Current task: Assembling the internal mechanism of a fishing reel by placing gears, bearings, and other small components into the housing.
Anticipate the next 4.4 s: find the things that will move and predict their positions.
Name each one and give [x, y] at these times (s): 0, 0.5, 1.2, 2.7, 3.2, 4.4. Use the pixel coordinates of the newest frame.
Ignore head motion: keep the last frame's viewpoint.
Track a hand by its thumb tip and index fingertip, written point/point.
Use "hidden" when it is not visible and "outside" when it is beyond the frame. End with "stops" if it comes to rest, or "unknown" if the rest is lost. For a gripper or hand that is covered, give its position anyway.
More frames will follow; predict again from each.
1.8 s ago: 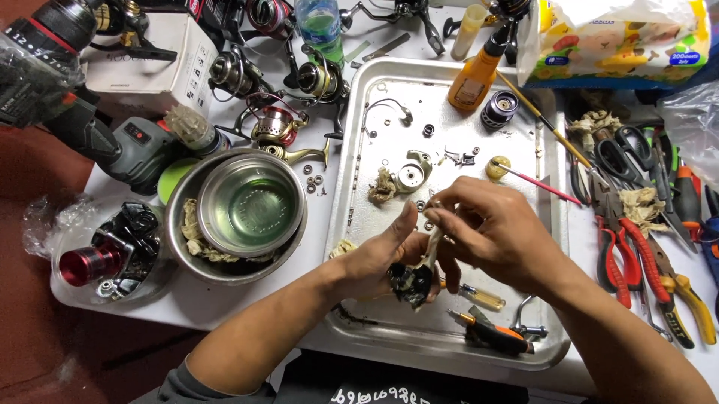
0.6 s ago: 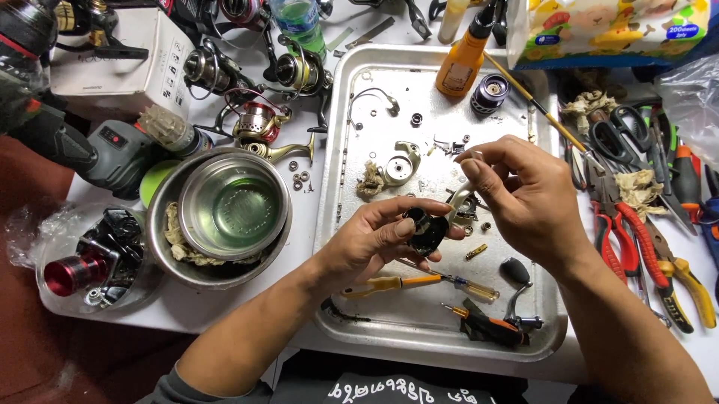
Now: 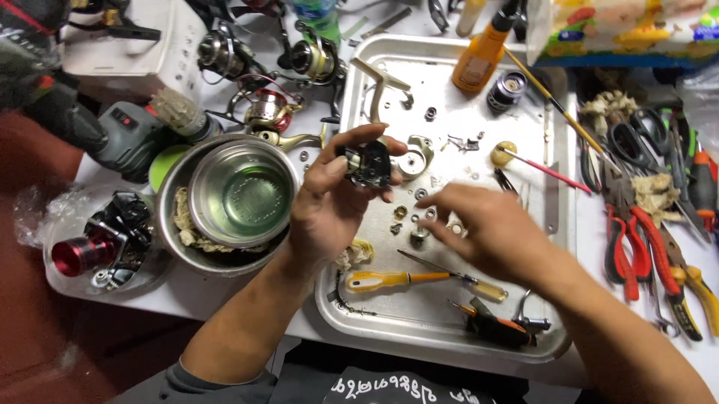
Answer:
black reel body with silver foot: [368, 165] [347, 172] [415, 204] [381, 250] hidden hidden
crumpled pale yellowish tissue: [357, 252] [354, 263] [544, 189] [471, 223] [463, 217] [436, 227]
left hand: [342, 164]/[379, 129] [328, 168]/[368, 142] [415, 228]/[433, 177] [383, 256]/[386, 206] [441, 217]/[462, 216] [388, 201]/[429, 111]
right hand: [421, 226]/[419, 210] [376, 270]/[376, 258] [560, 207]/[558, 188] [505, 226]/[495, 215] [491, 238]/[489, 219] [441, 236]/[447, 228]

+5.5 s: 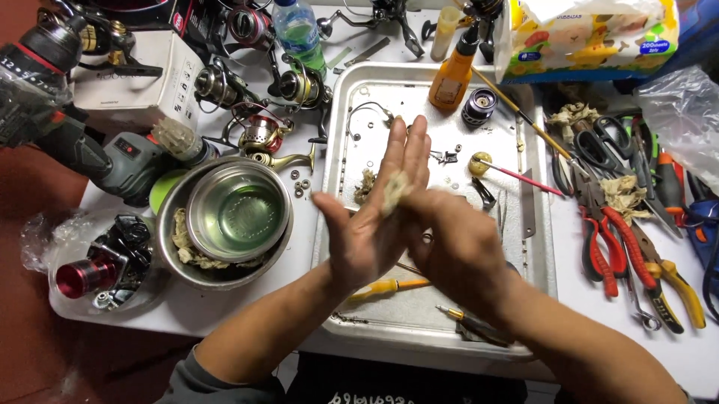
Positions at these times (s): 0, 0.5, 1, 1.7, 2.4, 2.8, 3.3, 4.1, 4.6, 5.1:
crumpled pale yellowish tissue: [393, 193] [442, 168] [439, 233] [459, 282] [577, 240] stops
dirty brown tissue wad: [365, 186] [365, 186] [365, 186] [365, 186] [373, 174] [378, 166] [429, 234] [433, 232] [417, 236] [371, 182]
left hand: [314, 196]/[402, 121] [312, 204]/[420, 129] [300, 167]/[347, 108] [456, 282]/[433, 283] [372, 192]/[368, 154] [372, 179]/[378, 147] [426, 241]/[436, 195] [429, 244]/[430, 227] [430, 245]/[430, 233] [375, 180]/[369, 180]
right hand: [410, 213]/[401, 199] [451, 184]/[451, 175] [461, 251]/[445, 237] [470, 289]/[465, 276] [589, 239]/[590, 219] [577, 201]/[590, 178] [447, 235]/[439, 221] [450, 238]/[443, 227] [444, 240]/[436, 234] [522, 192]/[528, 187]

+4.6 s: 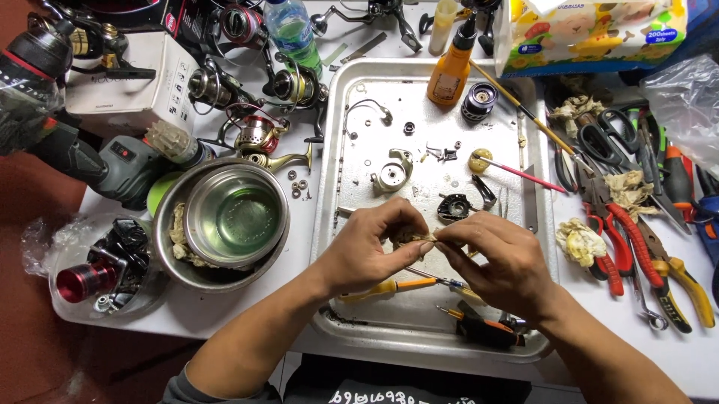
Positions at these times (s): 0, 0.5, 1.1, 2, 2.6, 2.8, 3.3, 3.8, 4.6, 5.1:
dirty brown tissue wad: [413, 238] [365, 184] [331, 145] hidden hidden [557, 205] stops
small scrap of tissue: hidden [516, 186] [566, 170] [653, 167] [481, 249] [467, 250] [453, 242] [453, 242] [448, 231] [446, 234]
left hand: [427, 248]/[427, 235] [369, 182]/[363, 182] [339, 157]/[339, 121] [593, 190]/[603, 195] [473, 255]/[479, 241] [459, 256]/[462, 240] [444, 248]/[446, 239] [448, 247]/[448, 234] [441, 235]/[442, 229] [445, 241]/[439, 237]
right hand: [440, 242]/[432, 236] [522, 192]/[528, 186] [566, 174]/[582, 162] [664, 164]/[688, 159] [490, 249]/[487, 236] [472, 249]/[464, 238] [459, 253]/[459, 240] [458, 239]/[453, 241] [451, 242]/[452, 232] [456, 246]/[456, 233]

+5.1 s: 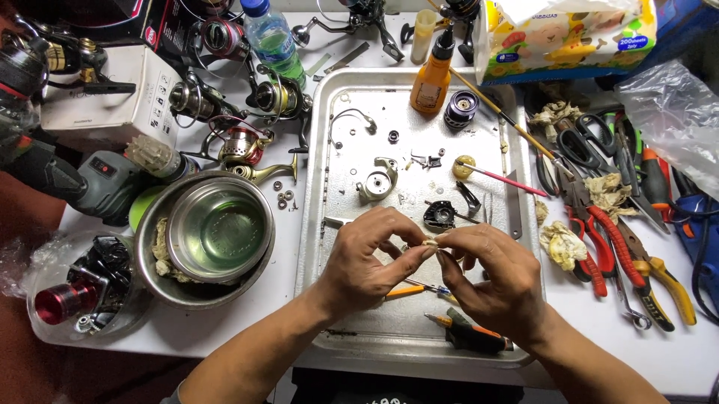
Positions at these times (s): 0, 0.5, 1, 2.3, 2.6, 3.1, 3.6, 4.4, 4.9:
small scrap of tissue: [430, 244] [429, 252] [431, 254] [383, 217] [404, 229] [418, 234] [419, 236] [421, 252] [422, 252]
metal tweezers: [488, 211] [488, 211] [488, 211] [488, 211] [473, 226] [448, 243] [439, 243] [438, 256] [433, 257]
left hand: [430, 251]/[423, 247] [434, 259]/[418, 257] [433, 261]/[436, 254] [376, 218]/[381, 233] [403, 227]/[399, 242] [416, 237]/[418, 245] [412, 236]/[418, 242] [420, 258]/[417, 261] [418, 252]/[415, 257]
right hand: [441, 255]/[440, 242] [431, 266]/[439, 251] [441, 261]/[435, 253] [507, 215]/[532, 222] [482, 251]/[482, 240] [459, 260]/[456, 240] [449, 258]/[440, 244] [440, 268]/[438, 243] [438, 259]/[431, 252]

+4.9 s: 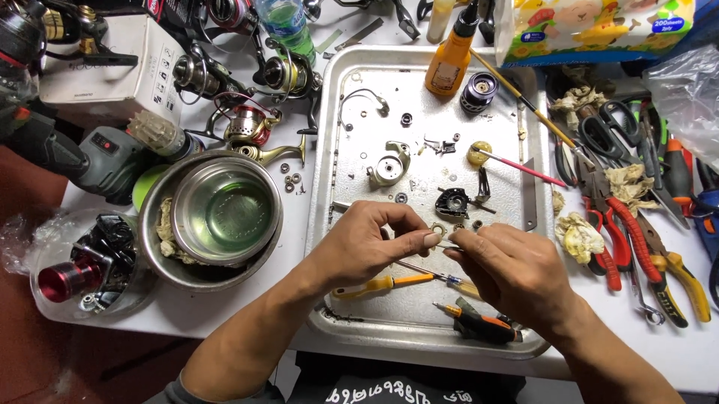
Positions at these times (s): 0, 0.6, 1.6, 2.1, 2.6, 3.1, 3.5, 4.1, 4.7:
black reel body with silver foot: hidden [354, 262] [378, 263] [412, 240] [433, 239] [423, 225] [406, 227] [399, 229] [398, 233]
small scrap of tissue: [438, 241] [433, 217] [413, 260] [456, 256] [469, 256] [441, 224] [437, 225] [420, 235] [424, 229]
metal tweezers: [454, 247] [457, 226] [435, 266] [483, 261] [504, 262] [477, 235] [453, 234] [454, 242] [446, 236]
left hand: [434, 241]/[431, 246] [347, 279]/[366, 244] [370, 284]/[381, 236] [400, 252]/[398, 211] [431, 262]/[439, 217] [431, 259]/[422, 170] [421, 261]/[413, 180] [396, 262]/[406, 176] [410, 253]/[426, 208]
right hand: [455, 249]/[447, 241] [461, 232]/[456, 223] [441, 262]/[421, 267] [488, 271]/[461, 260] [501, 274]/[476, 258] [467, 247]/[468, 231] [441, 243]/[444, 228] [453, 256]/[455, 241] [449, 245]/[458, 238]

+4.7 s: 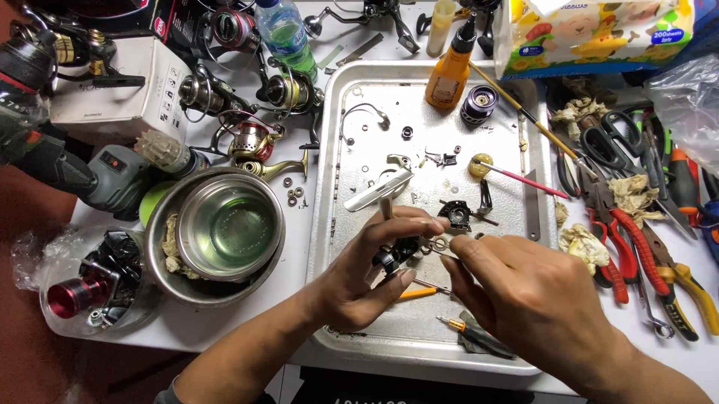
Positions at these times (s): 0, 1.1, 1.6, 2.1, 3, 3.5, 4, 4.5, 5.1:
small scrap of tissue: [425, 246] hidden hidden [402, 255] [396, 248] [400, 259] hidden hidden hidden
metal tweezers: [446, 255] [428, 255] [428, 257] [428, 261] [420, 256] [424, 266] [442, 260] [427, 255] [424, 253]
left hand: [410, 271]/[425, 228] [408, 268]/[429, 218] [403, 271]/[427, 218] [403, 267]/[404, 189] [403, 268]/[400, 183] [402, 276]/[407, 193] [407, 269]/[424, 207] [414, 267]/[427, 217] [410, 270]/[435, 220]
right hand: [450, 262]/[458, 254] [434, 268]/[444, 261] [435, 270]/[423, 247] [417, 272]/[423, 264] [417, 267]/[427, 262] [421, 278]/[431, 270] [447, 273]/[466, 275] [436, 267]/[446, 265] [434, 266]/[446, 262]

